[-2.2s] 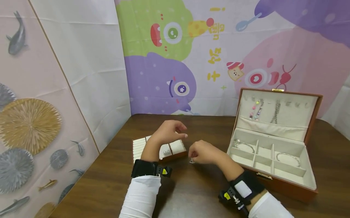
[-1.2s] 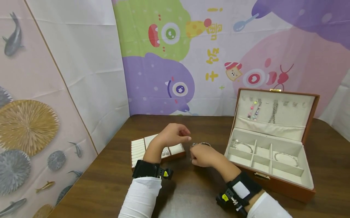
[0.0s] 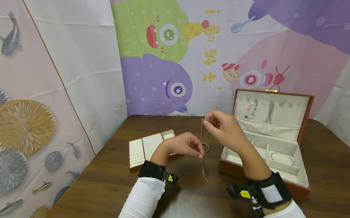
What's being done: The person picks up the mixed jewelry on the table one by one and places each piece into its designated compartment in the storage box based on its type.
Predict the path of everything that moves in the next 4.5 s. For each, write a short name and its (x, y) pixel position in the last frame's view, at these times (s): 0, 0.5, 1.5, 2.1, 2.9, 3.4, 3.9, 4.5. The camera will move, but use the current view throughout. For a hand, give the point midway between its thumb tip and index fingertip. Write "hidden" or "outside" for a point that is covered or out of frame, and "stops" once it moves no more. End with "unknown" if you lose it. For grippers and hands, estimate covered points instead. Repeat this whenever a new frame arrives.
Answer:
thin silver chain necklace: (203, 151) (210, 136) (210, 154) (208, 143) (211, 154) (210, 142) (212, 150) (246, 125)
left hand: (199, 154) (200, 153) (195, 126) (199, 125) (202, 125) (200, 125) (205, 131) (212, 137)
right hand: (202, 123) (217, 112) (214, 146) (211, 147) (201, 131) (204, 123) (210, 119) (225, 94)

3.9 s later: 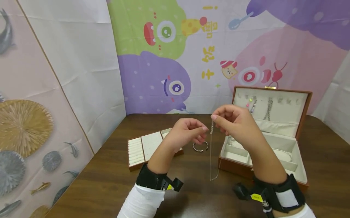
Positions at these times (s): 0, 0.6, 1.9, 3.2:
thin silver chain necklace: (211, 148) (244, 122) (278, 108) (283, 112)
left hand: (203, 129) (211, 135) (222, 145) (221, 145)
right hand: (208, 117) (223, 91) (271, 85) (284, 97)

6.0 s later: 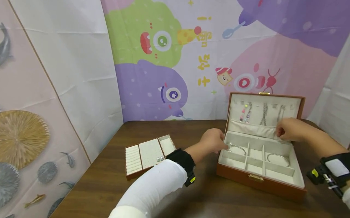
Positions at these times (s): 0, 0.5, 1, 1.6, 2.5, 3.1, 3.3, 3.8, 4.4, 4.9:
thin silver chain necklace: (281, 113) (282, 111) (276, 123) (280, 115) (277, 122) hidden hidden hidden (280, 114) (280, 114)
left hand: (223, 142) (239, 124) (243, 129) (244, 129) (242, 127) (242, 126) (242, 127) (233, 125) (220, 136) (199, 139)
right hand: (273, 136) (272, 130) (269, 115) (273, 96) (269, 117) (266, 117) (261, 118) (248, 124) (232, 136) (217, 142)

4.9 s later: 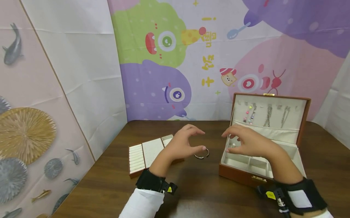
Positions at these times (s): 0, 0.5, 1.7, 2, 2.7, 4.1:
thin silver bangle: (202, 153) (202, 153) (195, 156) (193, 152) (199, 141) (207, 137)
left hand: (202, 139) (186, 134) (184, 134) (184, 135) (184, 126) (198, 134)
right hand: (220, 142) (206, 145) (196, 157) (195, 154) (199, 149) (251, 132)

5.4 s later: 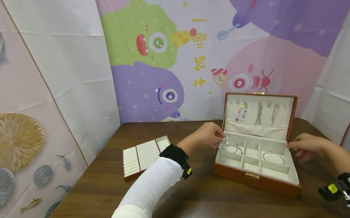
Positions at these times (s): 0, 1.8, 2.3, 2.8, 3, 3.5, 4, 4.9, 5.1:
thin silver bangle: (228, 147) (228, 161) stops
left hand: (219, 139) (226, 153) (225, 151) (230, 152) (231, 152) (222, 154) (200, 145) (143, 134) (134, 136)

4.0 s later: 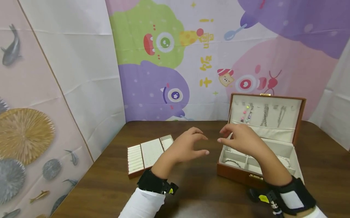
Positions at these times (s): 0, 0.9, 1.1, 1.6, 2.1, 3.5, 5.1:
brown jewelry tray with cream lining: (153, 154) (153, 154) (153, 154) (153, 154) (154, 154) (169, 138) (227, 143)
left hand: (204, 145) (148, 132) (139, 134) (130, 143) (129, 149) (144, 131) (194, 124)
right hand: (216, 137) (187, 137) (184, 139) (179, 144) (177, 150) (194, 136) (254, 145)

